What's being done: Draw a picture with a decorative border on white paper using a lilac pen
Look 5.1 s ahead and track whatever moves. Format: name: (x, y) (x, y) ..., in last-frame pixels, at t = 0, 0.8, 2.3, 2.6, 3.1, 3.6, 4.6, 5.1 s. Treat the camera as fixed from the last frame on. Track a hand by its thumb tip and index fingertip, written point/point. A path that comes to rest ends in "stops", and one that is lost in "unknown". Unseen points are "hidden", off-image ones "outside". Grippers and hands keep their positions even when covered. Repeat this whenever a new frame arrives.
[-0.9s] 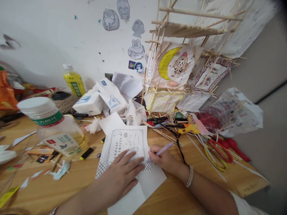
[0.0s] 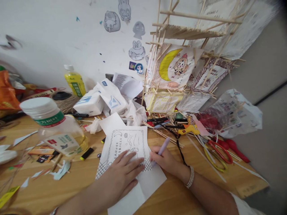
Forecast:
lilac pen: (161, 150) (162, 151) (160, 150) (163, 149) (161, 153) (160, 152) (161, 150) (169, 142)
large creased white backing sheet: (137, 189) (137, 189) (137, 189) (137, 192) (145, 182) stops
left hand: (135, 178)/(145, 168) (133, 177)/(145, 170) (132, 178)/(145, 169) (138, 179)/(147, 173) (137, 179)/(146, 172) (136, 179)/(146, 172) (134, 177)/(146, 171) (133, 172)/(142, 160)
right hand: (150, 155)/(156, 160) (149, 153)/(154, 159) (149, 153)/(154, 160) (150, 150)/(155, 157) (149, 154)/(154, 160) (149, 154)/(154, 160) (149, 152)/(156, 157) (156, 138)/(161, 147)

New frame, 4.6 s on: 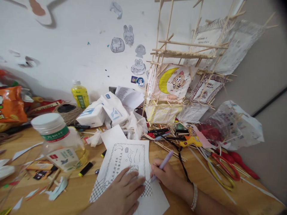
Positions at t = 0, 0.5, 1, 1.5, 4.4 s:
lilac pen: (163, 165) (171, 155) (171, 159) (168, 163) (164, 169)
paper with bordered drawing: (126, 166) (126, 166) (126, 166) (125, 168) (132, 170)
left hand: (135, 197)/(148, 189) (134, 190)/(144, 176) (136, 195)/(136, 194) (136, 194)/(129, 196) (138, 190)/(135, 192)
right hand: (150, 167)/(158, 173) (158, 151)/(163, 161) (158, 151)/(160, 159) (156, 154)/(154, 154) (159, 153)/(153, 152)

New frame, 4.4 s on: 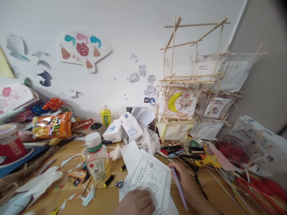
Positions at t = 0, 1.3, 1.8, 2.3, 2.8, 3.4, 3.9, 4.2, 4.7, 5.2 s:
lilac pen: (179, 188) (181, 175) (181, 175) (181, 175) (181, 175) (181, 175) (181, 175) (180, 170) (179, 162) (182, 180)
clear tea bottle with white cap: (97, 160) (102, 153) (141, 175) (129, 179) (128, 184) (124, 149) (101, 147) (103, 146) stops
left hand: (155, 208)/(153, 210) (110, 150)/(102, 145) (143, 179)/(145, 162) (131, 169)/(139, 165) unknown
right hand: (173, 171)/(168, 169) (176, 160)/(172, 158) (140, 162)/(145, 165) (129, 169)/(131, 173) (122, 177)/(128, 177) (138, 140)/(141, 141) (186, 156)/(184, 161) (181, 168)/(182, 169) (188, 171)/(187, 171) (170, 170)/(167, 162)

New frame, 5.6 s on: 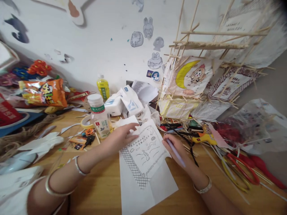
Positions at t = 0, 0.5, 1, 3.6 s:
lilac pen: (176, 152) (184, 162) (159, 148) (168, 141)
paper with bordered drawing: (144, 152) (156, 152) (161, 153) (161, 153)
left hand: (137, 135)/(138, 127) (139, 177)/(143, 169) (137, 190)/(144, 170) (108, 139)/(109, 136)
right hand: (162, 142)/(164, 143) (176, 148)/(178, 146) (145, 151)/(149, 157) (163, 120)/(162, 123)

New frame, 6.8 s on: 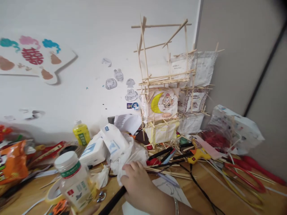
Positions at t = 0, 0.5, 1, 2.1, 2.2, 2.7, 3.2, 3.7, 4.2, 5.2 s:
lilac pen: (169, 180) (169, 180) hidden (163, 182) (165, 181) (174, 173) (184, 207) (179, 203) (170, 195) (169, 212)
paper with bordered drawing: (173, 191) (173, 191) (173, 191) (173, 191) (173, 191) (173, 191) outside (166, 214) outside (166, 201)
small blank white paper: (134, 209) (134, 209) outside outside outside (132, 199) (124, 162) stops
black marker pen: (113, 201) (141, 155) (145, 157) (153, 151) stops
right hand: (123, 189)/(123, 184) (151, 152)/(150, 148) (154, 160)/(153, 158) (169, 173)/(169, 175) (169, 177)/(166, 175) (175, 169)/(172, 170) (175, 199)/(167, 190) (178, 190)/(171, 188) (170, 184)/(166, 177) (158, 209)/outside

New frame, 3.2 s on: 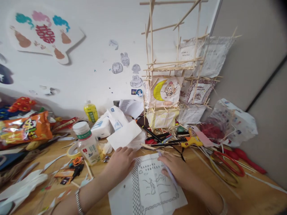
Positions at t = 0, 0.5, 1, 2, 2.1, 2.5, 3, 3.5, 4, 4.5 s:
lilac pen: (168, 171) (155, 162) (142, 155) (139, 161) (140, 160) (120, 158) (130, 163) (136, 166) stops
paper with bordered drawing: (156, 184) (152, 174) (152, 177) (155, 167) stops
large creased white backing sheet: (126, 197) (142, 204) (143, 208) stops
left hand: (132, 158)/(135, 157) (137, 188)/(136, 163) (137, 209)/(139, 172) (138, 204)/(145, 184) (138, 207)/(145, 190) outside/(150, 190) outside/(149, 190) outside/(149, 193) stops
right hand: (163, 168)/(158, 162) (167, 163)/(161, 161) (161, 157)/(158, 152) (148, 170)/(149, 183) (149, 168)/(152, 180) (146, 172)/(146, 175) (147, 175)/(151, 179) (147, 175)/(157, 187) stops

